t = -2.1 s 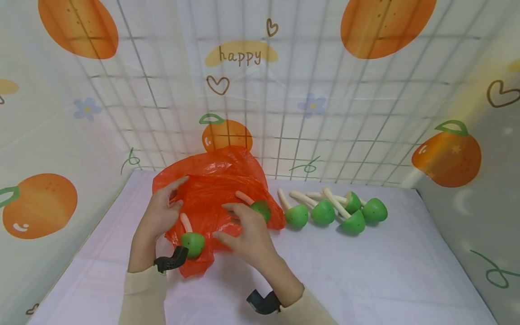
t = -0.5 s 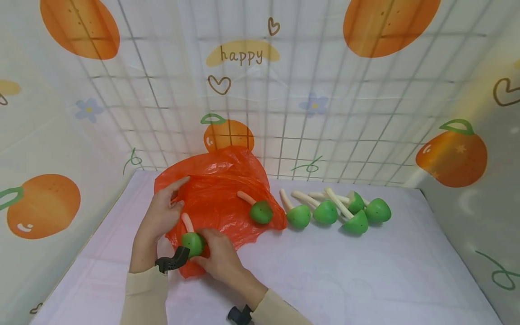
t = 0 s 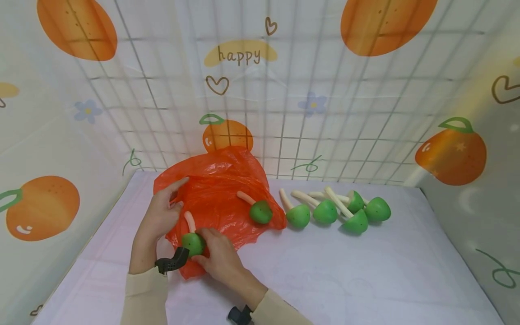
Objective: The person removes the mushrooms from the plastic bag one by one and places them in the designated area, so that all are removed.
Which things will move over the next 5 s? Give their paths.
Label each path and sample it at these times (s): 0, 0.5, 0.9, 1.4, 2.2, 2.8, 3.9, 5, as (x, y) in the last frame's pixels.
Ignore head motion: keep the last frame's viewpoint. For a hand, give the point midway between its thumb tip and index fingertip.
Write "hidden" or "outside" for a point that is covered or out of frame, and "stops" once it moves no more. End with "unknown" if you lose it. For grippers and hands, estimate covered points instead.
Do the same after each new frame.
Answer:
green-capped toy mushroom with white stem: (193, 241) (197, 237) (201, 232) (210, 223) (229, 225) (267, 204) (322, 209) (322, 219)
right hand: (213, 242) (218, 239) (222, 233) (232, 225) (253, 228) (291, 205) (343, 209) (341, 226)

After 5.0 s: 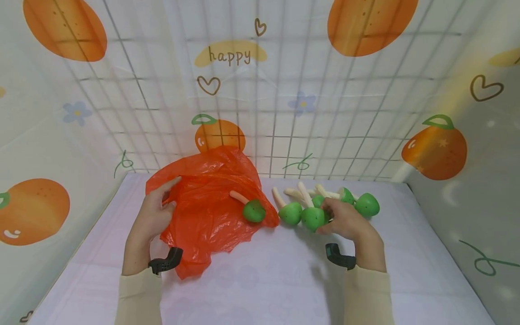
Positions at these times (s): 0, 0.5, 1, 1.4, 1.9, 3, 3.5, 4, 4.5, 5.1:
green-capped toy mushroom with white stem: (313, 216) (311, 221) (309, 228) stops
green-capped toy mushroom with white stem: (253, 209) (253, 209) (253, 209) (253, 209) (253, 209) (253, 209) (243, 211) (239, 211) (239, 216) (241, 212)
right hand: (332, 222) (333, 227) (334, 226) (328, 210) (305, 196) (255, 214) (255, 214) (258, 212) (259, 214) (263, 211)

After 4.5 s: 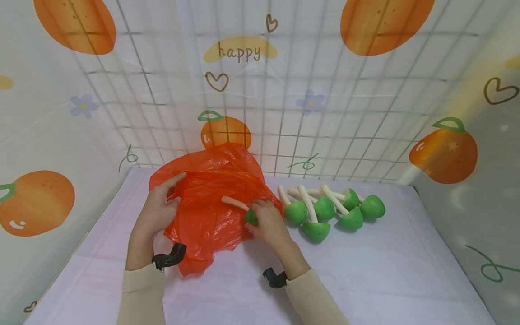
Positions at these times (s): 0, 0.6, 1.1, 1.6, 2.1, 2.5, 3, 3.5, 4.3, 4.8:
green-capped toy mushroom with white stem: (250, 215) (252, 211) (249, 211) (250, 209) (273, 203) (303, 192) (340, 187) (374, 195) (398, 216) (392, 225)
right hand: (264, 213) (268, 210) (264, 210) (264, 208) (286, 202) (319, 190) (356, 184) (392, 189) (417, 210) (413, 218)

